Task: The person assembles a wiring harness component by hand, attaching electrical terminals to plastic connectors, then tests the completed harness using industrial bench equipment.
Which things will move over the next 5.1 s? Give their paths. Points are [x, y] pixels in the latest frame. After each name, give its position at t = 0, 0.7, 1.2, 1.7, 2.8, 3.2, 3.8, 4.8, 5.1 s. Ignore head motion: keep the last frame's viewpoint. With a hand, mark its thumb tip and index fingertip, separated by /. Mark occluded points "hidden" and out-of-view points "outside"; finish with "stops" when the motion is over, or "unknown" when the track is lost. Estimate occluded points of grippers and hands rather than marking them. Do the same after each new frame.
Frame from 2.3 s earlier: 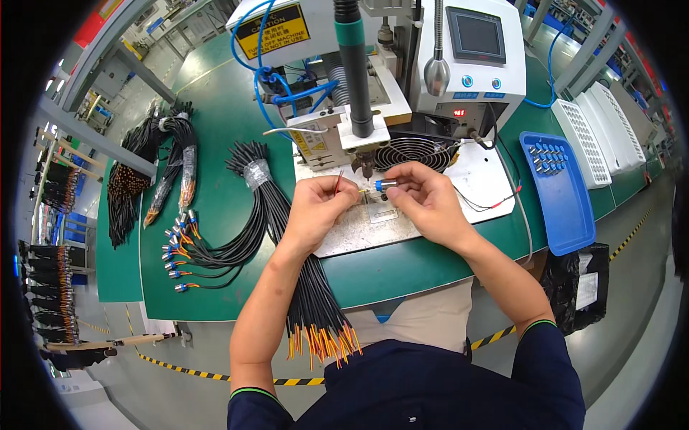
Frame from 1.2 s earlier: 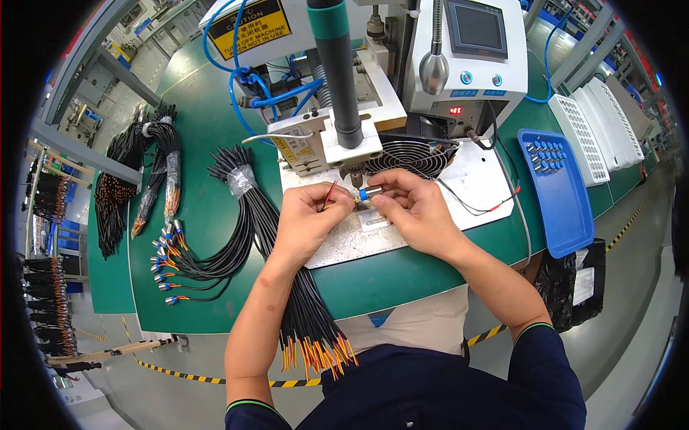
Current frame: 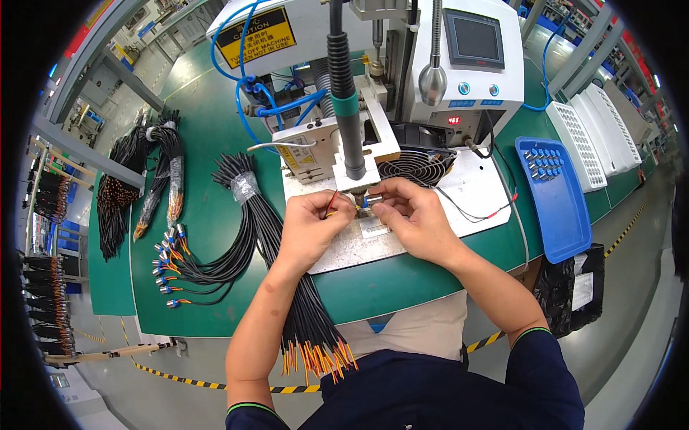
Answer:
black cable with colored wire ends: [329, 206] [330, 206] [330, 206] [330, 206] [351, 210] stops

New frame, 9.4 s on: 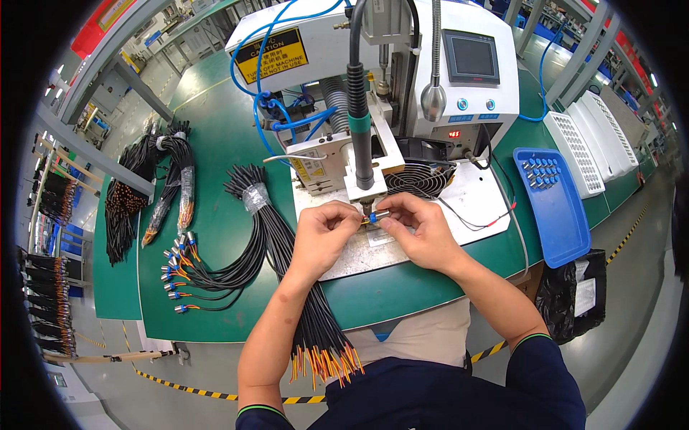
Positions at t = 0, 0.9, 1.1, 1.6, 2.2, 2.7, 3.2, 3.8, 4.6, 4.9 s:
blue and silver connector: [378, 216] [377, 216] [378, 216] [375, 254] hidden hidden hidden hidden hidden hidden
black cable with colored wire ends: [364, 221] [363, 220] [364, 221] [352, 262] hidden hidden hidden hidden hidden hidden
blue and silver connector: hidden hidden hidden hidden hidden hidden [537, 183] [501, 216] [398, 232] [393, 220]
black cable with colored wire ends: hidden hidden hidden hidden hidden [268, 302] [302, 329] [394, 271] [348, 237] [343, 221]
left hand: [356, 219]/[358, 219] [355, 221]/[358, 219] [356, 221]/[359, 220] [345, 269]/[342, 284] [279, 299]/[275, 296] [258, 344]/[255, 335] [301, 329]/[302, 308] [389, 281]/[390, 271] [348, 236]/[348, 234] [349, 224]/[352, 229]
right hand: [382, 226]/[378, 211] [379, 224]/[376, 210] [382, 226]/[377, 210] [381, 263]/[376, 240] [384, 304]/[383, 285] [410, 303]/[415, 282] [530, 188]/[536, 181] [493, 223]/[495, 212] [396, 239]/[387, 230] [390, 225]/[384, 212]

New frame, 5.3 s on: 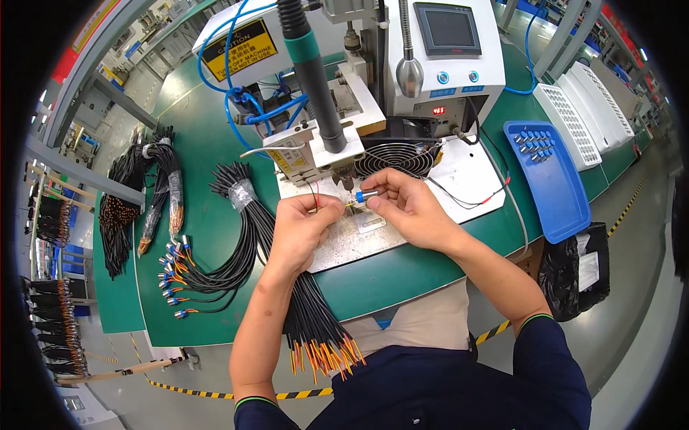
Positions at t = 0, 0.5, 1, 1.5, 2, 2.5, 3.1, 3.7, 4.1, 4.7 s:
black cable with colored wire ends: [317, 203] [319, 205] [319, 205] [320, 204] [319, 204] [319, 205] [319, 206] [336, 205] [340, 203] [348, 205]
left hand: [339, 207]/[340, 208] [340, 206]/[342, 206] [341, 207]/[343, 206] [340, 207]/[343, 205] [339, 206]/[342, 204] [339, 207]/[342, 206] [339, 206]/[341, 205] [326, 198]/[322, 192] [328, 204]/[328, 200] [341, 208]/[342, 210]

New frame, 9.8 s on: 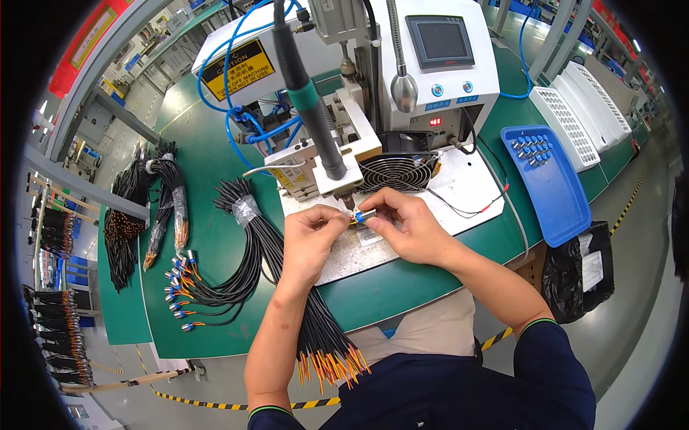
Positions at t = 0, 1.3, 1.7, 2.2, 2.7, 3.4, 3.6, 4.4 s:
left hand: [344, 220]/[346, 221] [344, 220]/[346, 221] [344, 219]/[346, 221] [344, 220]/[346, 221] [342, 237]/[348, 241] [212, 291]/[214, 291] [280, 301]/[276, 298] [294, 347]/[302, 330]
right hand: [368, 225]/[362, 213] [368, 224]/[362, 211] [368, 225]/[363, 212] [368, 226]/[364, 213] [377, 237]/[369, 221] [376, 300]/[369, 281] [377, 302]/[371, 283] [529, 165]/[535, 154]

